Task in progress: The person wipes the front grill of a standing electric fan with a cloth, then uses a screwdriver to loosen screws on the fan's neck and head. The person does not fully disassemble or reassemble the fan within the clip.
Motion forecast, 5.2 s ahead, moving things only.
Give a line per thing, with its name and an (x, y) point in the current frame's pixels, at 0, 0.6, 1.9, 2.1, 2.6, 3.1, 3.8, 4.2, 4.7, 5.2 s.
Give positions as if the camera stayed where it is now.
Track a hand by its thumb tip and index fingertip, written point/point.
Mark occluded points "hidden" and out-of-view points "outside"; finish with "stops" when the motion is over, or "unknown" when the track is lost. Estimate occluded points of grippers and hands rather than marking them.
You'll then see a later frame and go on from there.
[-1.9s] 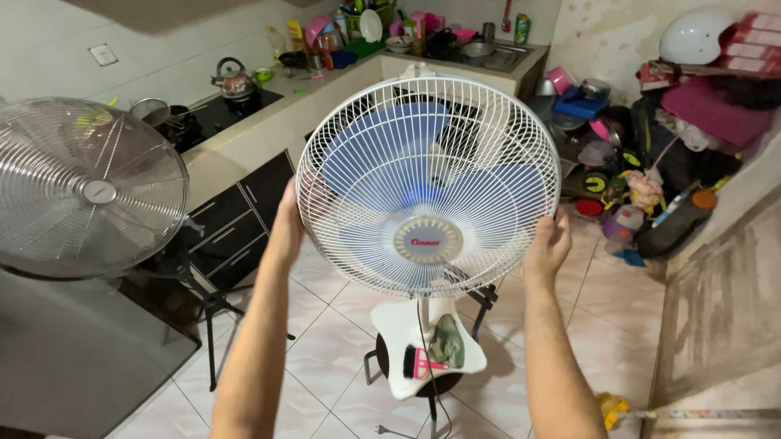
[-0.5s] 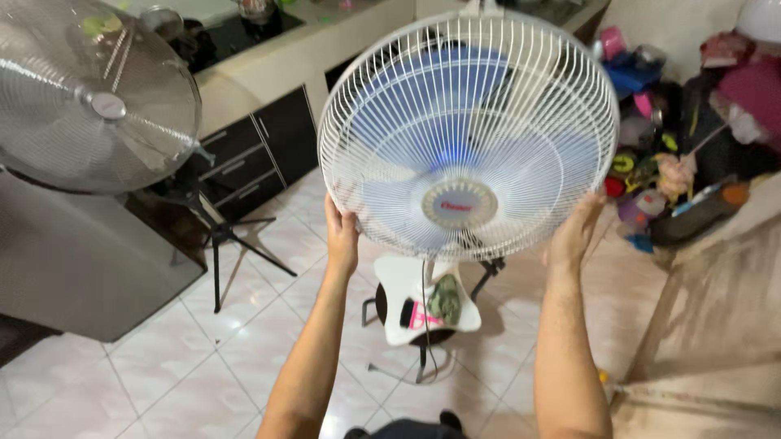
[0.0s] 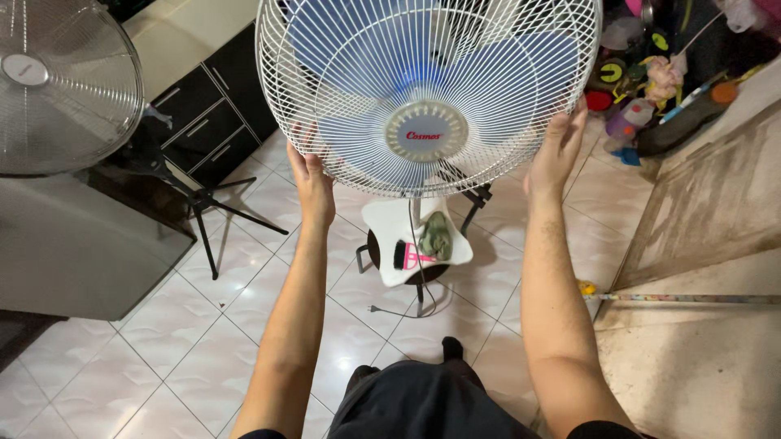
white standing fan with blue blades: (425, 132) (422, 141) (425, 86) (426, 97) (424, 122) (420, 125) (422, 129) (422, 138) (434, 107) (434, 107)
left hand: (306, 155)/(297, 128) (360, 188)/(342, 173) (281, 58)/(295, 51) (282, 63)/(293, 52) (270, 105)/(266, 87) (339, 165)/(320, 150) (340, 165)/(323, 149) (336, 169)/(317, 154) (324, 349)/(282, 347) outside
right hand: (561, 122)/(572, 92) (499, 176)/(504, 164) outside (578, 4)/outside (584, 45)/(593, 19) (548, 144)/(561, 133) (530, 148)/(548, 129) (535, 152)/(554, 133) (413, 260)/(421, 232) outside

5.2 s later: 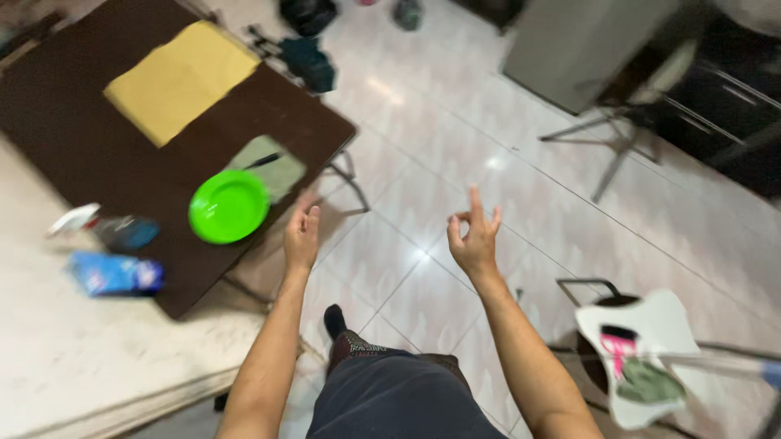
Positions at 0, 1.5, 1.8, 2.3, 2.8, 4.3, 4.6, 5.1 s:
white standing fan with blue blades: (653, 356) (653, 356) (653, 356) (653, 356) (653, 356) outside outside outside
black-handled screwdriver: (262, 161) (392, 157) (641, 127) outside outside hidden hidden hidden
left hand: (318, 209)/(293, 193) (269, 185)/(278, 172) (509, 104)/(524, 62) outside outside unknown
right hand: (453, 219)/(465, 191) (391, 178)/(396, 170) (605, 149)/(636, 143) outside outside outside outside outside

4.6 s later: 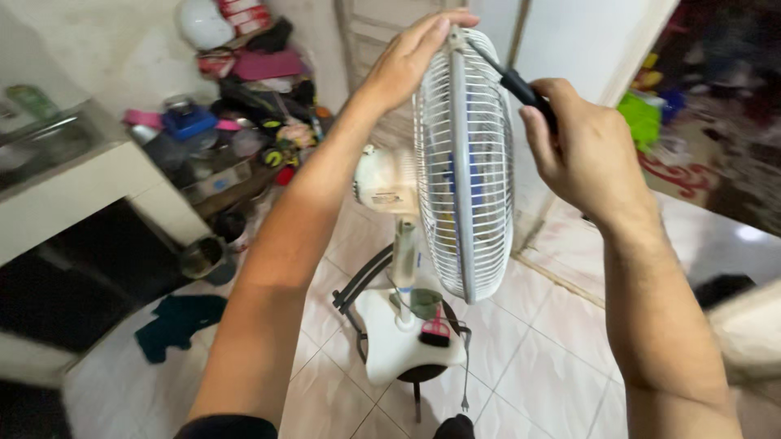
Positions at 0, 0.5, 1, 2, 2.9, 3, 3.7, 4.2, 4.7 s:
white standing fan with blue blades: (439, 189) (445, 193) (453, 194) (465, 197) stops
black-handled screwdriver: (512, 82) (491, 74) (459, 58) (463, 65) (447, 64) (471, 68) (468, 66) (484, 68) (454, 58)
left hand: (443, 19)/(470, 22) (451, 16)/(481, 31) (451, 14)/(479, 33) (457, 19)/(485, 33) (471, 25)/(500, 42) stops
right hand: (523, 110)/(534, 91) (502, 101)/(519, 88) (472, 88)/(498, 92) (456, 96)/(484, 97) (464, 111)/(451, 71) (481, 89)/(492, 83) (459, 73)/(510, 19) (492, 88)/(505, 77) (451, 88)/(464, 84)

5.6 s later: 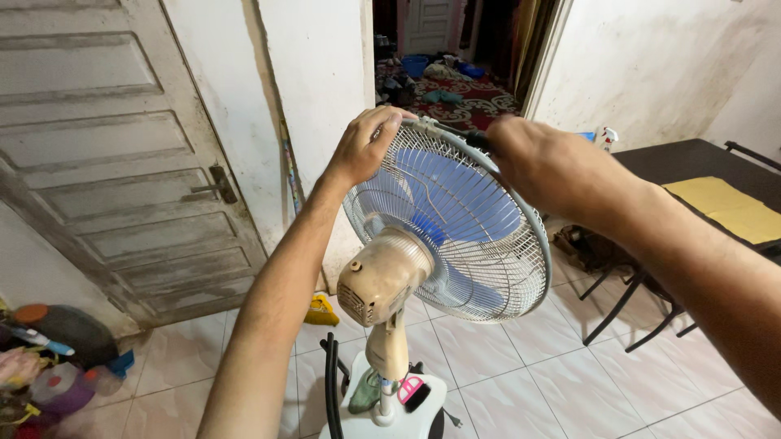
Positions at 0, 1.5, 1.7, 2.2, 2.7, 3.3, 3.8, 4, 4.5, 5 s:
right hand: (501, 171)/(501, 141) (497, 143)/(495, 137) (488, 156)/(503, 129) (499, 158)/(502, 135) (496, 142)/(505, 133) (487, 153)/(498, 134) (494, 150)/(481, 140) (486, 153)/(491, 137) (503, 157)/(496, 145) (508, 165)/(484, 128)

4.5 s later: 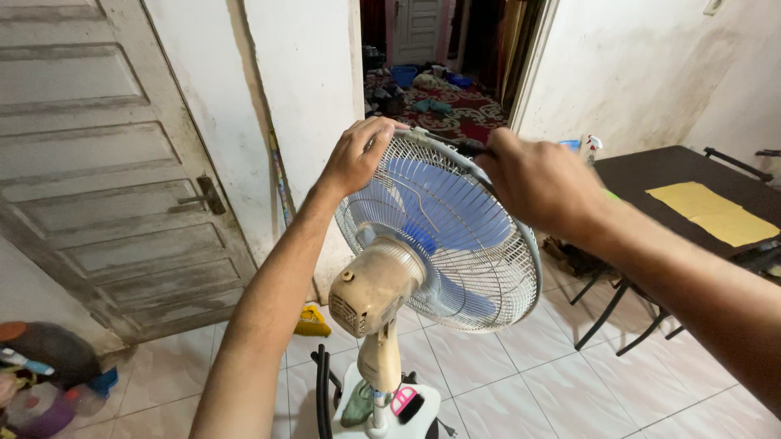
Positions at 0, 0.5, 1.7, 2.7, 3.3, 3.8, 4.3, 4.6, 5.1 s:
right hand: (494, 168)/(487, 156) (498, 176)/(475, 140) (492, 162)/(481, 141) (489, 162)/(484, 131) (475, 166)/(486, 149) (480, 152)/(484, 163) (488, 177)/(496, 154) (483, 166)/(490, 159) (481, 168)/(490, 168)

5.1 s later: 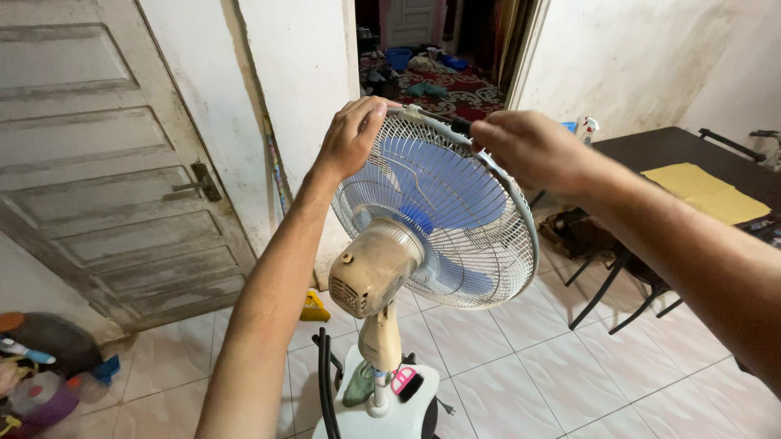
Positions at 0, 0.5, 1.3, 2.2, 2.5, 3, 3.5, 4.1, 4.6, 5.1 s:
black-handled screwdriver: (460, 126) (461, 124) (464, 127) (461, 123) (466, 126) (463, 125) (472, 124) (559, 213) (560, 230) (567, 253)
left hand: (381, 104)/(396, 109) (381, 102)/(395, 108) (382, 103)/(396, 107) (381, 104)/(396, 109) (380, 104)/(396, 109) (381, 106)/(395, 111) (383, 106)/(397, 107) (376, 281)/(358, 235) (366, 274)/(353, 228) (337, 296)/(335, 269)
right hand: (478, 144)/(487, 145) (484, 152)/(498, 137) (488, 139)/(468, 109) (475, 123)/(475, 149) (478, 144)/(488, 129) (475, 132)/(483, 137) (489, 135)/(497, 137) (555, 229)/(547, 223) (548, 254)/(545, 240) (549, 275)/(545, 263)

